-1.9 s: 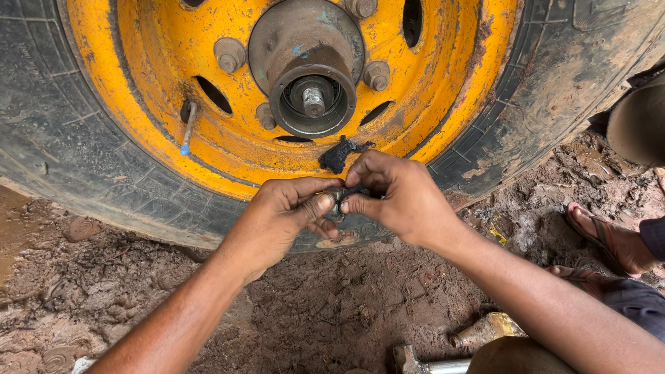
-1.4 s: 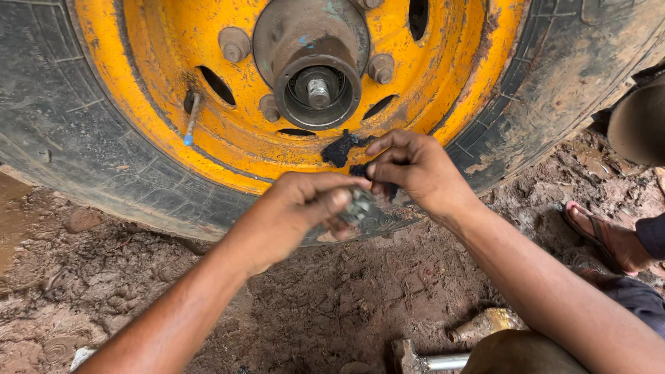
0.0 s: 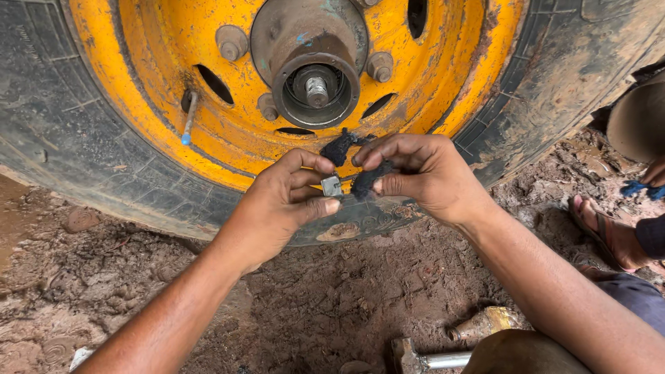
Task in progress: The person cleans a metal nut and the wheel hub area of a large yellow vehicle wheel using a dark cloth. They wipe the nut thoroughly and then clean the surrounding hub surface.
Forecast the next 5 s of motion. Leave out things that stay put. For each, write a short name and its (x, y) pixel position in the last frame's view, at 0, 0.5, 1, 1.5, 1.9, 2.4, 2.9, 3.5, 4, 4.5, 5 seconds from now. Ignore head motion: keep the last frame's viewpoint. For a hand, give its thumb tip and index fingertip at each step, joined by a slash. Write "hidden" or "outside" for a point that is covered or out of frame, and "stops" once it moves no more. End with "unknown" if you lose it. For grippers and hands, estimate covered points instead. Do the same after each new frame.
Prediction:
metal castle nut: (331, 187) (324, 189) (326, 194) (325, 195) (323, 177) (323, 182) (340, 201) (335, 196) (328, 208) (317, 193) (307, 178)
small dark cloth scrap: (368, 180) (341, 181) (342, 202) (337, 194) (343, 180) (384, 151) (360, 181) (353, 168) (339, 208) (351, 188) (362, 171)
left hand: (336, 207)/(331, 172) (338, 213)/(335, 164) (335, 223)/(337, 189) (341, 221)/(338, 195) (339, 198)/(344, 182) (334, 211)/(333, 168) (347, 225)/(350, 176) (344, 222)/(339, 188) (348, 231)/(338, 209) (322, 210)/(325, 190) (307, 200)/(304, 163)
right hand: (375, 186)/(368, 166) (347, 191)/(341, 168) (344, 219)/(336, 190) (354, 212)/(350, 199) (353, 199)/(365, 197) (390, 154)/(383, 145) (361, 191)/(363, 188) (358, 169)/(358, 160) (345, 213)/(346, 197) (347, 202)/(350, 207) (368, 171)/(369, 162)

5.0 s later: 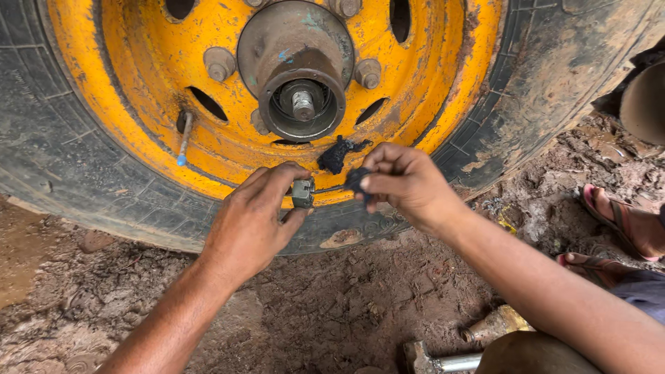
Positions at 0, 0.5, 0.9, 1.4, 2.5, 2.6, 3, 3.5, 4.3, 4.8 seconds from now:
metal castle nut: (302, 192) (316, 210) (316, 205) (281, 193) (365, 311) (375, 339) (328, 296) (320, 269) (336, 294) (332, 304)
small dark cloth scrap: (359, 182) (328, 206) (343, 191) (361, 173) (361, 173) (357, 186) (357, 191) (353, 178) (306, 144) (275, 122)
left hand: (304, 214)/(299, 177) (324, 232)/(315, 191) (329, 226)/(315, 190) (294, 206)/(275, 183) (362, 340)/(367, 309) (367, 359)/(372, 330) (322, 325)/(318, 294) (323, 295)/(312, 265) (332, 325)/(326, 291) (325, 336)/(321, 301)
right hand: (364, 181)/(365, 172) (341, 210)/(336, 196) (345, 214)/(324, 199) (371, 168)/(361, 168) (373, 168)/(363, 164) (368, 176)/(358, 173) (365, 183)/(356, 182) (362, 182)/(357, 163) (325, 150)/(326, 116) (284, 141)/(288, 127)

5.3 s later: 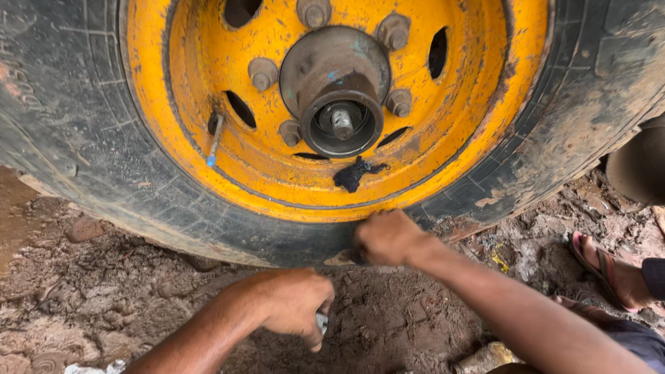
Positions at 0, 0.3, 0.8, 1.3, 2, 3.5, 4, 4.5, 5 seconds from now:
metal castle nut: (321, 323) (323, 315) (328, 232) (325, 234) (303, 215) (296, 205) (299, 210) (306, 200) (313, 192)
small dark cloth scrap: (336, 219) (342, 256) (347, 290) (324, 324) stops
dark cloth scrap with blue spot: (352, 175) (352, 175) (352, 175) (344, 180) (351, 208) (359, 208) (376, 217) (359, 208) (317, 244)
left hand: (314, 354)/(311, 323) (319, 344)/(311, 316) (325, 258)/(333, 221) (330, 260)/(334, 222) (310, 233)/(314, 201) (304, 221)/(300, 191) (308, 230)/(292, 197) (334, 221)/(322, 177) (307, 229)/(295, 232)
right hand: (353, 247)/(348, 247) (358, 252)/(352, 252) (360, 285)/(352, 277) (366, 191)/(358, 170) (361, 201)/(351, 187) (362, 194)/(354, 193) (373, 180)/(365, 199) (370, 204)/(360, 202) (334, 242)/(322, 243)

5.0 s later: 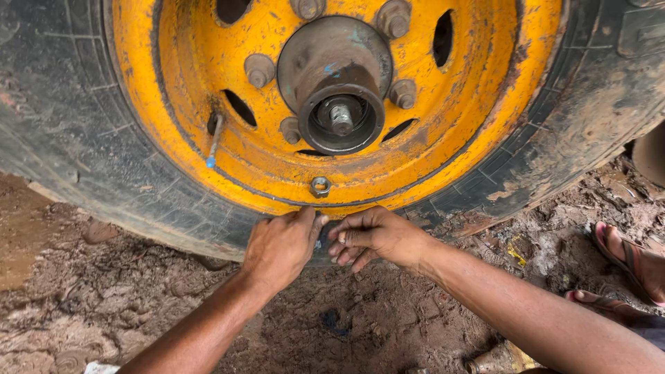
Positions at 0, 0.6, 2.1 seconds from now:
dark cloth scrap with blue spot: (326, 239) (326, 239) (328, 192)
left hand: (316, 224)/(304, 227) (303, 238)/(314, 226) (340, 189)/(309, 112)
right hand: (344, 237)/(331, 239) (345, 231)/(332, 227) (350, 188)/(365, 117)

